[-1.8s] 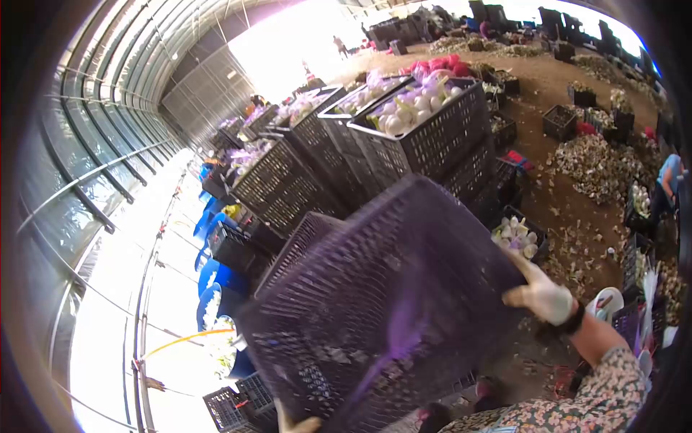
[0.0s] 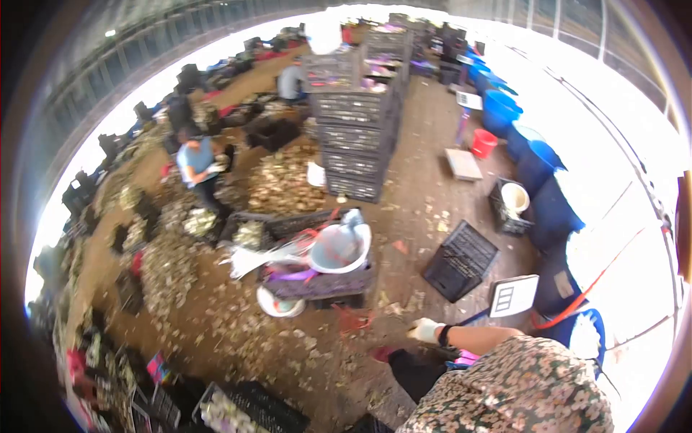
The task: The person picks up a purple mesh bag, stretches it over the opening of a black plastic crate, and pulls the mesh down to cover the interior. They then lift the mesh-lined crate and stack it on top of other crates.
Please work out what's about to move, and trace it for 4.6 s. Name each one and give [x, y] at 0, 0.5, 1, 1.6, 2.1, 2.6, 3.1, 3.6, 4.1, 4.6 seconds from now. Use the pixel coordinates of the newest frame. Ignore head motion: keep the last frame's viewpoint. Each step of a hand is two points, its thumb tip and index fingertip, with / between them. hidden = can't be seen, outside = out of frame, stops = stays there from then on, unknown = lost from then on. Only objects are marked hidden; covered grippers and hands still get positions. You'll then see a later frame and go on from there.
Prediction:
black plastic crate: [460, 261] [448, 256] [442, 254] [396, 334] outside outside outside stops
purple mesh bag: hidden hidden hidden hidden hidden hidden hidden [261, 256] [184, 298] [162, 423]

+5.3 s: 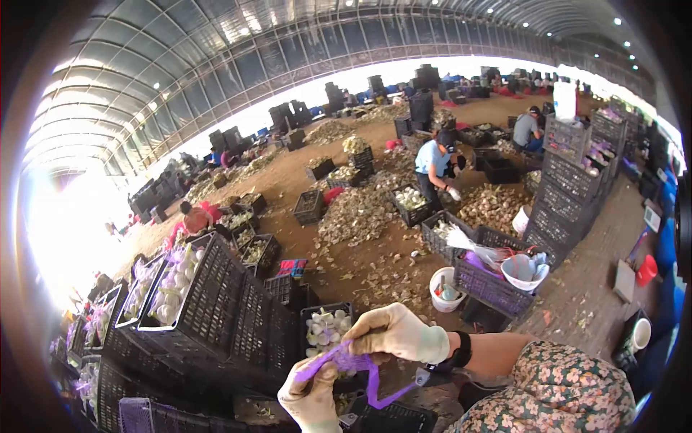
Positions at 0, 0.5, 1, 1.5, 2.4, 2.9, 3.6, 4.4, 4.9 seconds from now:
purple mesh bag: [344, 363] [322, 406] outside outside outside outside outside outside outside

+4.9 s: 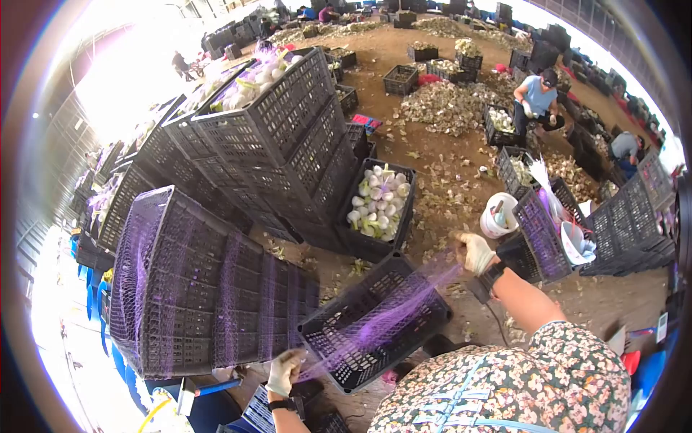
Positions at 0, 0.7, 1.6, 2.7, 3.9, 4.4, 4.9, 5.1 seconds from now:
black plastic crate: [375, 323] [375, 323] [375, 323] [375, 323] [375, 323] [378, 333] [362, 328] [370, 332]
purple mesh bag: [378, 319] [374, 306] [375, 310] [362, 313] [383, 335] [388, 344] [371, 337] [378, 340]
left hand: [295, 357]/[298, 353] [299, 352]/[303, 352] [289, 334]/[290, 337] [306, 373]/[302, 368] [348, 401]/[356, 402] [309, 385]/[324, 376] [286, 349]/[290, 350] [300, 348]/[303, 349]
right hand: [455, 235]/[449, 237] [438, 228]/[433, 231] [437, 237]/[435, 240] [420, 275]/[418, 278] [455, 295]/[454, 302] [432, 282]/[432, 287] [380, 266]/[381, 250] [383, 267]/[385, 252]

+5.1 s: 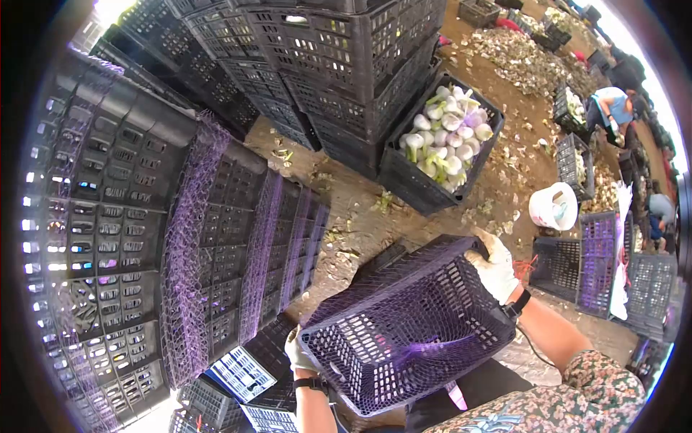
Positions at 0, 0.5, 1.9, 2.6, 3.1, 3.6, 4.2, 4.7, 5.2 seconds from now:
black plastic crate: [405, 327] [418, 318] [594, 285] hidden hidden hidden hidden hidden hidden
purple mesh bag: [414, 343] [426, 332] hidden hidden hidden hidden hidden hidden hidden
black plastic crate: [249, 368] [249, 368] [249, 368] [249, 368] [249, 368] [249, 368] [249, 368] [249, 368] [231, 355]
left hand: [299, 326]/[302, 325] [338, 342]/[307, 323] unknown
right hand: [469, 255]/[476, 230] [479, 227]/[468, 224] unknown

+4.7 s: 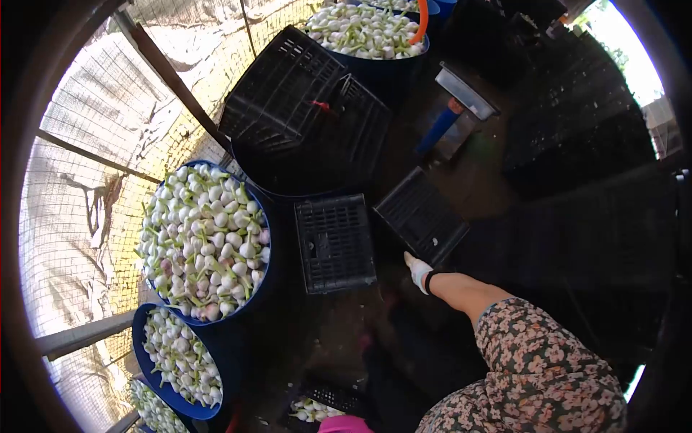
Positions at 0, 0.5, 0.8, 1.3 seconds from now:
black plastic crate: [422, 219] [441, 206] [470, 243] [464, 362]

